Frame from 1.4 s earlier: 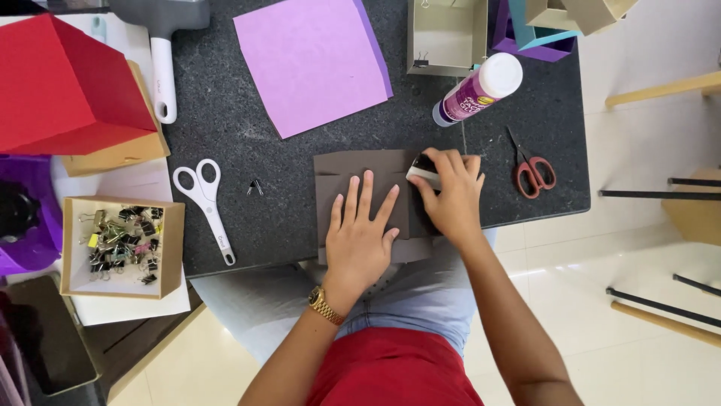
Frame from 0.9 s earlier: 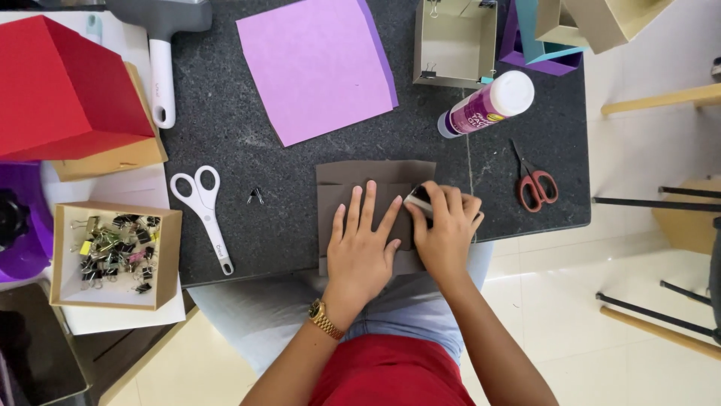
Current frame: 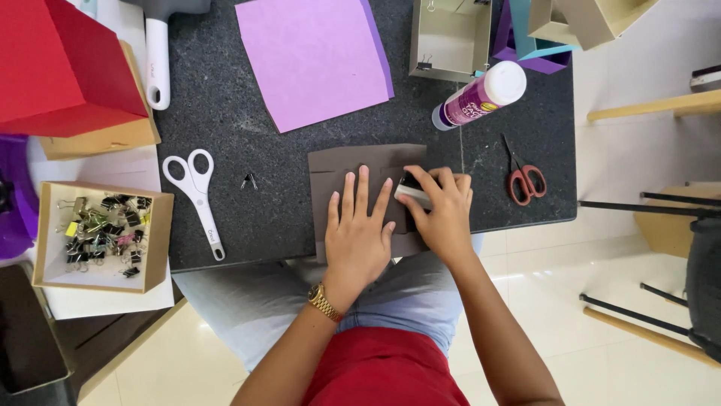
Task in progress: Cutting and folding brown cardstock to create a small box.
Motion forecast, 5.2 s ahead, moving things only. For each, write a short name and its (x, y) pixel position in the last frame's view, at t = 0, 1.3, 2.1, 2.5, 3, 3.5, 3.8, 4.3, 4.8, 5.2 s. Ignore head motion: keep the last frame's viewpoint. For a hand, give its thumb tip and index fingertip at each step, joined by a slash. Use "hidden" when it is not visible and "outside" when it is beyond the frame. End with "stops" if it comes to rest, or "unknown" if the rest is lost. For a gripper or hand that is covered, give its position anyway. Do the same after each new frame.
brown cardstock sheet: (370, 201) (368, 200) (369, 200) (369, 202) (366, 197) (371, 215) (356, 212) (353, 208) (351, 201) (350, 200)
black and white scraper: (415, 191) (421, 216) (414, 184) (416, 192) (472, 194) (481, 199) stops
left hand: (393, 226)/(390, 181) (389, 224)/(390, 179) (390, 223)/(383, 178) (391, 225)/(381, 178) (401, 228)/(387, 195) (368, 268)/(378, 266) (358, 270)/(372, 257) (358, 271)/(377, 250) (358, 264)/(376, 242) (361, 261)/(377, 240)
right hand: (399, 197)/(406, 170) (408, 226)/(410, 205) (402, 189)/(406, 167) (400, 202)/(410, 176) (461, 204)/(482, 182) (404, 261)/(388, 247) (399, 268)/(392, 259) (400, 251)/(395, 245) (395, 236)/(407, 237) (392, 228)/(407, 237)

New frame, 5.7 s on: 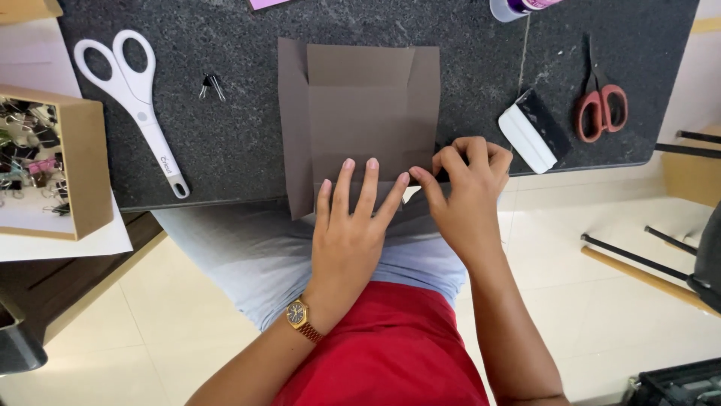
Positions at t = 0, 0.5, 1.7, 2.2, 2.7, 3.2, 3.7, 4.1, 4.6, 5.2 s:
brown cardstock sheet: (358, 124) (360, 126) (357, 142) (359, 138) (371, 164) (377, 167) (377, 161) (376, 159) (377, 158) (390, 177)
black and white scraper: (534, 131) (534, 131) (520, 127) (457, 155) (512, 126) (477, 121) (472, 123) (475, 123) (476, 127) (523, 138)
left hand: (382, 208)/(408, 179) (376, 212)/(410, 180) (412, 192)/(432, 164) (410, 189)/(435, 164) (455, 196)/(437, 155) (427, 177)/(436, 135) (427, 174)/(438, 134) (426, 175)/(438, 135) (427, 172)/(433, 130) (484, 169)/(489, 138)
right hand: (414, 168)/(436, 177) (412, 196)/(414, 179) (510, 145)/(548, 117) (443, 157)/(466, 121) (485, 125)/(540, 82) (459, 126)/(482, 80) (454, 126)/(469, 89) (459, 125)/(467, 88) (457, 136)/(461, 95) (433, 208)/(450, 190)

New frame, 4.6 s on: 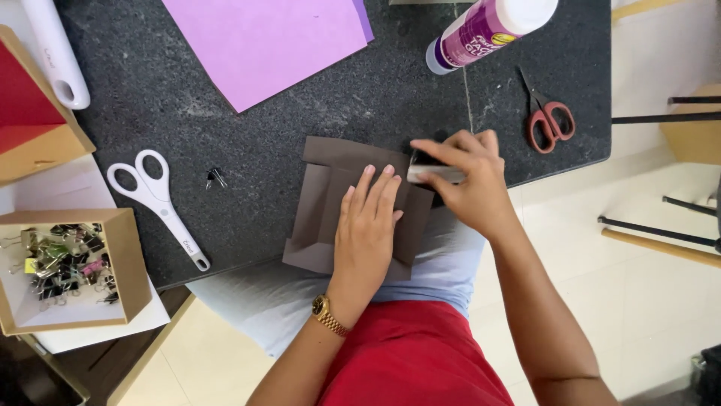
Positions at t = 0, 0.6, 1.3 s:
brown cardstock sheet: (357, 208) (368, 224) outside
black and white scraper: (434, 167) (474, 171) (474, 171)
left hand: (402, 211)/(399, 176) (439, 208)/(436, 183) outside
right hand: (421, 176)/(415, 144) (414, 239)/(426, 221) outside

